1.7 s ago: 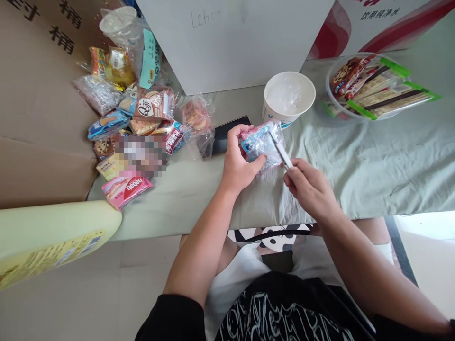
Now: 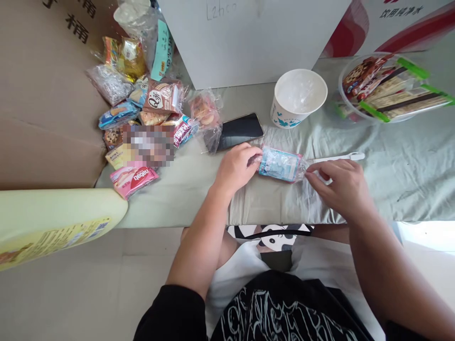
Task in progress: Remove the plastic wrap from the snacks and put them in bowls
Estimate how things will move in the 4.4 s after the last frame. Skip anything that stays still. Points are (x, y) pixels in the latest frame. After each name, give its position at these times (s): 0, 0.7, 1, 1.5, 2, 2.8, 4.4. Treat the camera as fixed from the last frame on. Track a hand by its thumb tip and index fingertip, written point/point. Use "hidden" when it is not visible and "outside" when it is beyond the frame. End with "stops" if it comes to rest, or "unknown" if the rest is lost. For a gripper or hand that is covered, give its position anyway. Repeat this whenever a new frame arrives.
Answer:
bunch of pink and blue snack packets: (280, 165) (274, 164) (270, 159) (273, 158) (273, 155) (280, 148) (290, 157)
clear plastic wrap: (286, 167) (280, 147) (268, 138) (263, 138) (258, 137) (258, 133) (288, 137)
left hand: (261, 159)/(264, 155) (253, 133)/(263, 147) (242, 123)/(247, 142) (234, 120)/(248, 133) (250, 129)/(252, 131) (267, 154)/(280, 148) (300, 176)/(298, 156)
right hand: (308, 172)/(307, 173) (280, 175)/(278, 169) (284, 174)/(283, 180) (281, 176)/(282, 162) (274, 175)/(276, 138) (271, 166)/(283, 138) unknown

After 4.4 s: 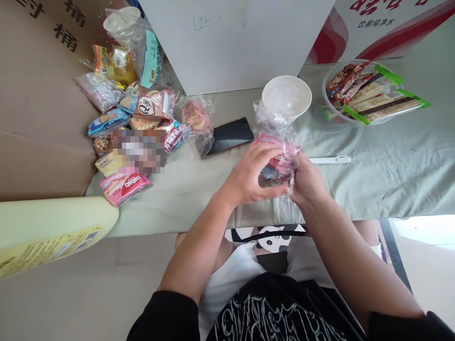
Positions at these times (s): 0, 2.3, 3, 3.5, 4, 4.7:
bunch of pink and blue snack packets: (279, 161) hidden (379, 97) (354, 99) (363, 95) (363, 95)
clear plastic wrap: (276, 142) (244, 142) (242, 149) (243, 149) (239, 157) (232, 175)
left hand: (288, 179)/(287, 160) (236, 131)/(233, 154) (233, 134)/(228, 159) (233, 135)/(229, 159) (233, 136)/(225, 163) (214, 137)/(216, 174)

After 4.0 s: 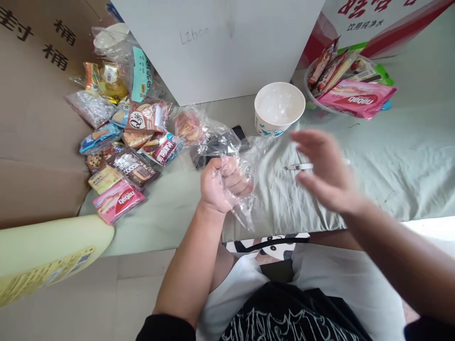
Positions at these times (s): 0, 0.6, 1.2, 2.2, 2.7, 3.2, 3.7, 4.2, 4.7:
clear plastic wrap: (235, 169) (228, 188) (270, 174) (257, 207) (259, 193) (281, 179) (283, 185) (282, 170) (276, 180)
left hand: (227, 147)/(220, 176) (208, 149)/(212, 187) (261, 174)/(265, 173) (242, 185)/(245, 179) (240, 159)/(249, 165) (237, 154)/(240, 163) (249, 162)/(245, 164) (247, 161)/(243, 162) (238, 157)/(233, 155)
right hand: (278, 192)/(278, 142) (266, 164)/(269, 173) (314, 187)/(314, 189) (255, 215)/(254, 176) (275, 189)/(277, 174) (346, 168)/(363, 162) (328, 173)/(333, 163) (323, 177)/(326, 179) (321, 176)/(319, 171)

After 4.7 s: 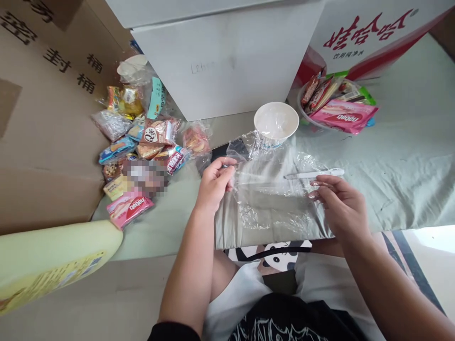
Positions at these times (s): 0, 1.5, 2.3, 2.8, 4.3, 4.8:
clear plastic wrap: (274, 188) (267, 185) (274, 205) (254, 228) (240, 205) (254, 185)
left hand: (238, 166)/(234, 165) (235, 168)/(232, 167) (226, 165)/(222, 173) (246, 181)/(241, 185) (185, 157)/(207, 148) (264, 185)/(262, 182)
right hand: (315, 184)/(314, 179) (307, 190)/(308, 185) (317, 204)/(317, 202) (258, 221)/(258, 222) (242, 198)/(250, 199) (257, 183)/(264, 191)

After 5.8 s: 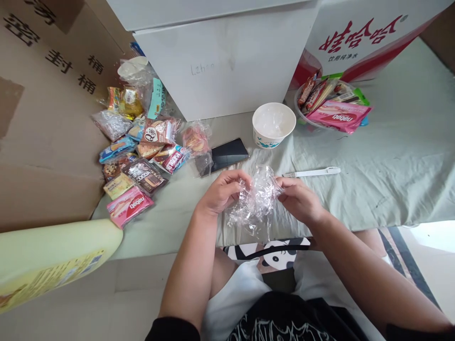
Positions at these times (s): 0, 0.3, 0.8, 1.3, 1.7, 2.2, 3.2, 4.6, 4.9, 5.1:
clear plastic wrap: (256, 197) (257, 196) (258, 183) (258, 180) (258, 181) (266, 197) (246, 183) hidden hidden hidden
left hand: (249, 186)/(249, 188) (258, 178)/(250, 193) (253, 178)/(241, 157) (260, 176)/(255, 176) (259, 178)/(253, 175) (257, 192)/(257, 193) (253, 183)/(247, 166) (262, 139)/(260, 125) (262, 140)/(261, 135) (267, 137)/(265, 135)
right hand: (274, 186)/(277, 200) (263, 183)/(272, 193) (270, 177)/(271, 164) (255, 193)/(251, 180) (263, 187)/(266, 186) (272, 189)/(284, 194) (335, 133)/(335, 152) (364, 128)/(353, 150) (399, 109)/(386, 122) (354, 116)/(363, 110)

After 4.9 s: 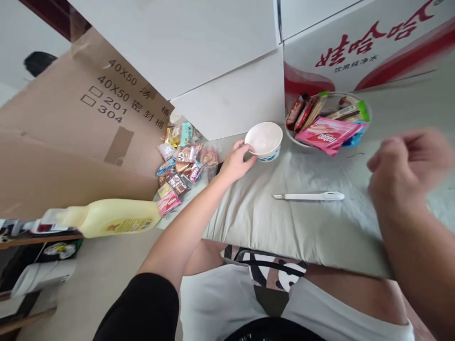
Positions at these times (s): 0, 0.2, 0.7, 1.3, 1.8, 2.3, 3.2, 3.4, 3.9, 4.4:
bunch of pink and blue snack packets: (329, 134) (329, 134) (389, 115) outside outside outside hidden hidden hidden hidden
white paper bowl with blue pattern: (264, 141) (265, 139) (304, 124) outside outside hidden hidden hidden hidden hidden
clear plastic bowl of snacks: (328, 122) (324, 122) (378, 107) outside outside outside hidden hidden hidden hidden
left hand: (253, 157)/(254, 153) (257, 156)/(257, 153) (292, 144)/(293, 140) outside (397, 105)/(402, 97) (402, 101)/(402, 105) (235, 181)/(229, 193) (230, 189)/(221, 200) (223, 186)/(216, 194) (214, 191)/(206, 195)
right hand: (387, 132)/(380, 146) (345, 136)/(367, 127) (405, 113)/(403, 117) outside outside (445, 111)/(446, 97) unknown

